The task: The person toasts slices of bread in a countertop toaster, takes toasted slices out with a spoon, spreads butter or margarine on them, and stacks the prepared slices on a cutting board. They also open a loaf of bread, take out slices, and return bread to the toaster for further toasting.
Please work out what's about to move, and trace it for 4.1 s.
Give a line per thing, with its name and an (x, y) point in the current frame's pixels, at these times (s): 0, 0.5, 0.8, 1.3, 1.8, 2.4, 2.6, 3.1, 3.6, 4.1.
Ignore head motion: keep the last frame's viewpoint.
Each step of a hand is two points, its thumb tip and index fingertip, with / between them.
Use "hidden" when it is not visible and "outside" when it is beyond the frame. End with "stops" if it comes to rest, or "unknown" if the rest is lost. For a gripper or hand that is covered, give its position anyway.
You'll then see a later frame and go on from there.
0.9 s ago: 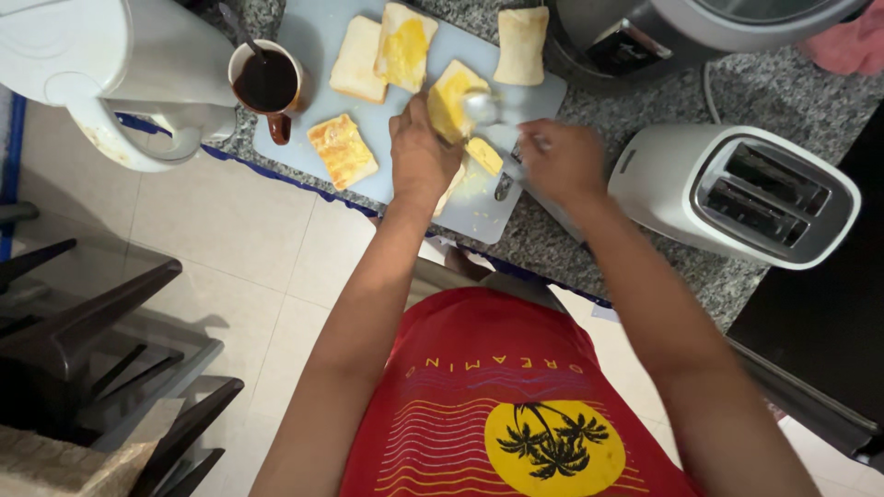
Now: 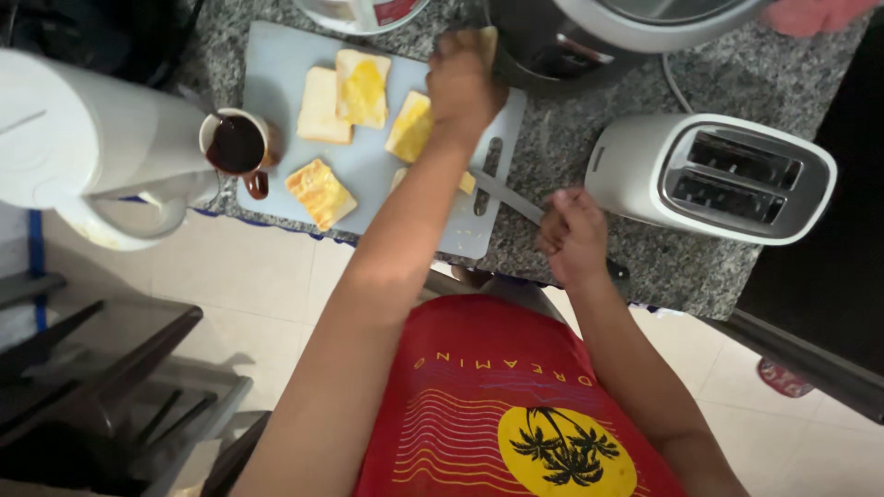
metal spoon: (452, 134) (455, 133) (443, 143) (467, 122) (479, 131) (494, 77) (405, 112) (313, 197) (324, 188) (335, 179)
lightly toasted plain bread slice: (486, 47) (356, 112) (318, 132) (408, 125) (427, 125) (432, 118) (360, 165) (362, 249) (368, 248) (371, 250)
left hand: (499, 73)/(470, 36) (329, 118)/(360, 93) (296, 141)/(319, 108) (399, 126)/(389, 103) (423, 137)/(405, 109) (438, 145)/(413, 102) (386, 182)/(337, 152) (371, 259)/(336, 225) (377, 259)/(338, 223) (382, 260)/(338, 223)
right hand: (563, 194)/(559, 203) (481, 158)/(481, 146) (472, 161)/(473, 152) (486, 153)/(501, 167) (506, 163)/(512, 167) (513, 134)/(503, 140) (444, 146)/(430, 135) (350, 191)/(333, 190) (357, 184)/(344, 187) (380, 172)/(367, 174)

